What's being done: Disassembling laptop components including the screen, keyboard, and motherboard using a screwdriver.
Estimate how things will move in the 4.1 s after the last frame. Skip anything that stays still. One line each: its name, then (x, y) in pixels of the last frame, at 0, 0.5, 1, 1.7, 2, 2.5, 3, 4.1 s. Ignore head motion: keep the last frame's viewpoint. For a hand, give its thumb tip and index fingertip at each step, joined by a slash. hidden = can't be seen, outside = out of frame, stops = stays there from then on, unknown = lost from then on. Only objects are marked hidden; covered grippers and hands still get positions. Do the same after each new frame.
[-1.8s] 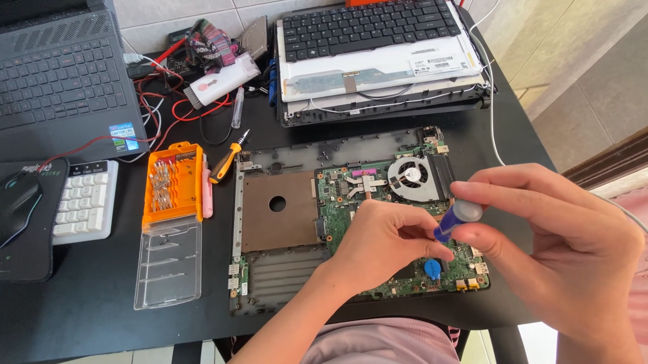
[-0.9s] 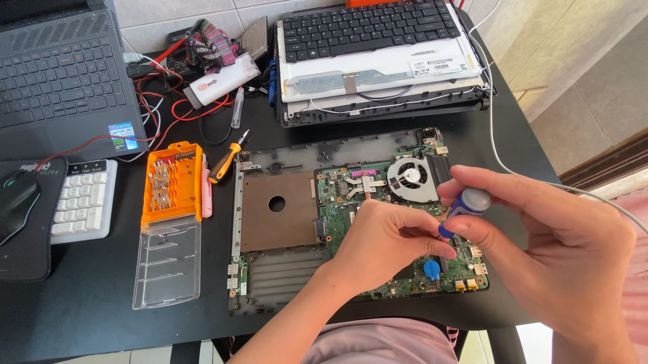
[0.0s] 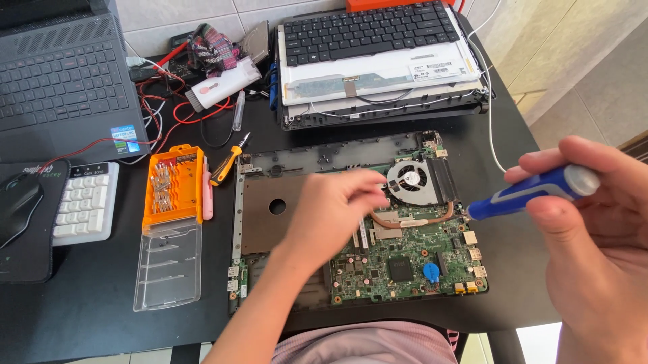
blue and grey screwdriver: (511, 200) (508, 201) (525, 201) (514, 188) (515, 190) (512, 188) (506, 197) (516, 186)
left hand: (381, 198)/(389, 182) (333, 164)/(338, 144) (475, 236)/(481, 218) (475, 218)/(484, 220) (476, 220)/(483, 221) (481, 221)/(485, 225) (474, 217)/(483, 220) (481, 220)/(491, 217)
right hand: (539, 195)/(571, 143) (515, 201)/(545, 155) (515, 192)/(557, 163) (494, 177)/(537, 152) (493, 180)/(539, 157) (497, 173)/(541, 146) (518, 190)/(512, 164) (546, 167)/(539, 143)

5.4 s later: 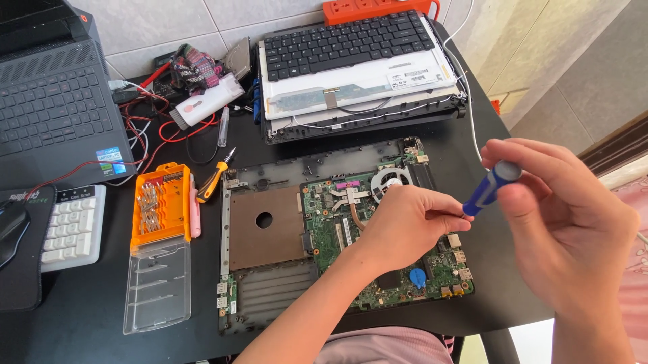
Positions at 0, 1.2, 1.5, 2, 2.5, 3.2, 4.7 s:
blue and grey screwdriver: (484, 192) (493, 197) (478, 190) (498, 196) (488, 194) (500, 179) (514, 254)
left hand: (467, 225)/(471, 226) (464, 223)/(468, 226) (466, 225)/(465, 228) (469, 222)/(471, 233) (466, 223)/(466, 230) (449, 234)/(450, 203) (477, 286)/(485, 273)
right hand: (509, 184)/(500, 149) (492, 190)/(497, 150) (481, 190)/(499, 152) (487, 191)/(505, 139) (479, 195)/(491, 151) (505, 174)/(522, 122) (504, 259)/(528, 213)

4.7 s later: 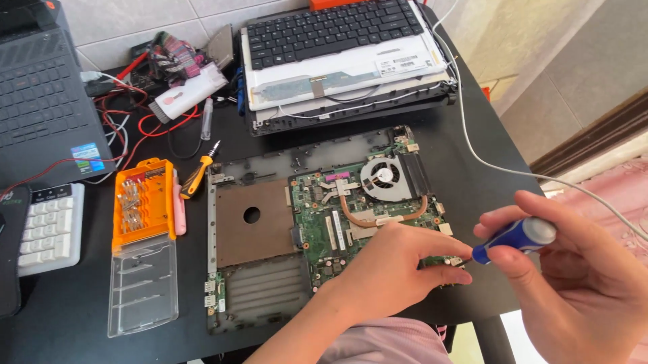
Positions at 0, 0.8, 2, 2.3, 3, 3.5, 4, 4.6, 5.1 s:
blue and grey screwdriver: (504, 242) (514, 255) (507, 263) (505, 261) (525, 267) (513, 265) (506, 257) stops
left hand: (468, 275)/(475, 262) (484, 275)/(494, 274) (485, 283)/(476, 277) (483, 277)/(493, 272) (487, 276)/(492, 276) (483, 276)/(488, 275) (480, 272)/(485, 272) (493, 279)/(484, 272) (491, 281)/(490, 274)
right hand: (495, 247)/(519, 200) (503, 262)/(530, 218) (514, 272)/(504, 227) (548, 271)/(503, 224) (522, 289)/(520, 218) (511, 291)/(512, 218) (506, 278)/(513, 218) (526, 264)/(511, 215) (505, 268)/(510, 211)

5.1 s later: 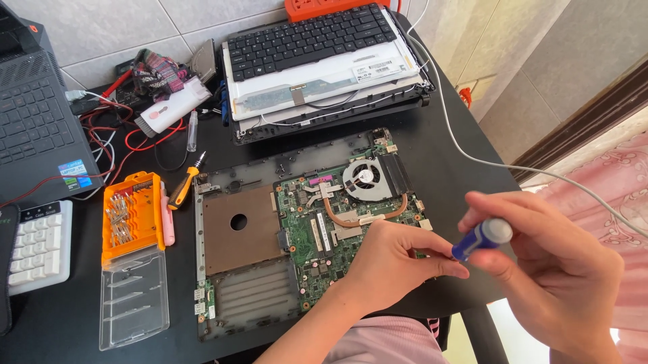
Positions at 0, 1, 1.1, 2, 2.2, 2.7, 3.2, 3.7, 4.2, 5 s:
blue and grey screwdriver: (474, 241) (475, 238) (481, 239) (473, 233) (470, 232) (471, 225) (463, 206) (451, 197) (417, 221) (399, 257)
left hand: (467, 269)/(466, 263) (459, 264)/(461, 259) (462, 269)/(456, 264) (465, 268)/(451, 264) (470, 270)/(459, 257) (463, 266)/(446, 258) (418, 261)/(416, 239) (303, 181)/(308, 169) (287, 177)/(288, 152) (390, 279)/(399, 279)
right hand: (473, 255)/(475, 201) (474, 261)/(473, 197) (475, 251)/(475, 200) (460, 257)/(468, 192) (465, 250)/(468, 195) (464, 239)/(469, 184) (463, 216)/(475, 154) (450, 197)/(464, 145) (414, 229)/(423, 178) (387, 278)/(398, 231)

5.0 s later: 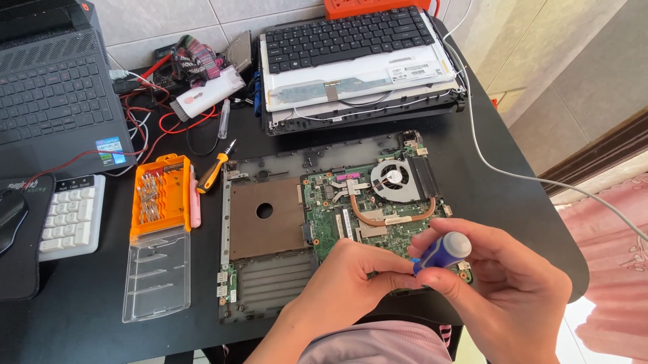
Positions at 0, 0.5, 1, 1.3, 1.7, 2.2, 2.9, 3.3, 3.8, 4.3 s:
blue and grey screwdriver: (436, 256) (432, 258) (424, 277) (426, 282) (437, 285) (434, 280) (430, 280) (425, 269) (432, 265) (438, 264)
left hand: (418, 279)/(428, 280) (417, 279)/(418, 289) (413, 285)/(417, 285) (417, 289)/(418, 285) (421, 294)/(418, 290) (423, 291)/(428, 283) (414, 283)/(418, 287) (418, 283)/(430, 281) (432, 297)/(426, 287) (426, 284)/(422, 281)
right hand: (423, 275)/(436, 230) (413, 275)/(431, 236) (438, 306)/(411, 253) (444, 292)/(411, 258) (441, 304)/(436, 269) (450, 320)/(413, 250) (465, 307)/(412, 254) (459, 272)/(420, 241) (425, 281)/(424, 233) (421, 289)/(426, 234)

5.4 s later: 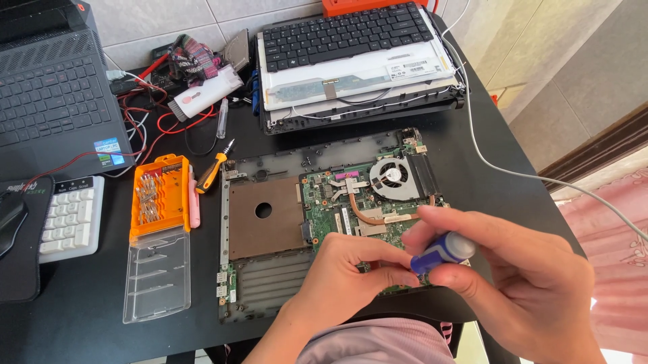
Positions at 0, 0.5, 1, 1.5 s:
blue and grey screwdriver: (435, 255) (453, 213) (453, 199) (501, 198)
left hand: (416, 276)/(422, 273) (385, 247)/(390, 232) (368, 257)/(374, 251) (372, 257)/(368, 262)
right hand: (435, 269)/(430, 211) (472, 225)/(480, 155) (470, 199)/(477, 146) (536, 194)/(552, 141)

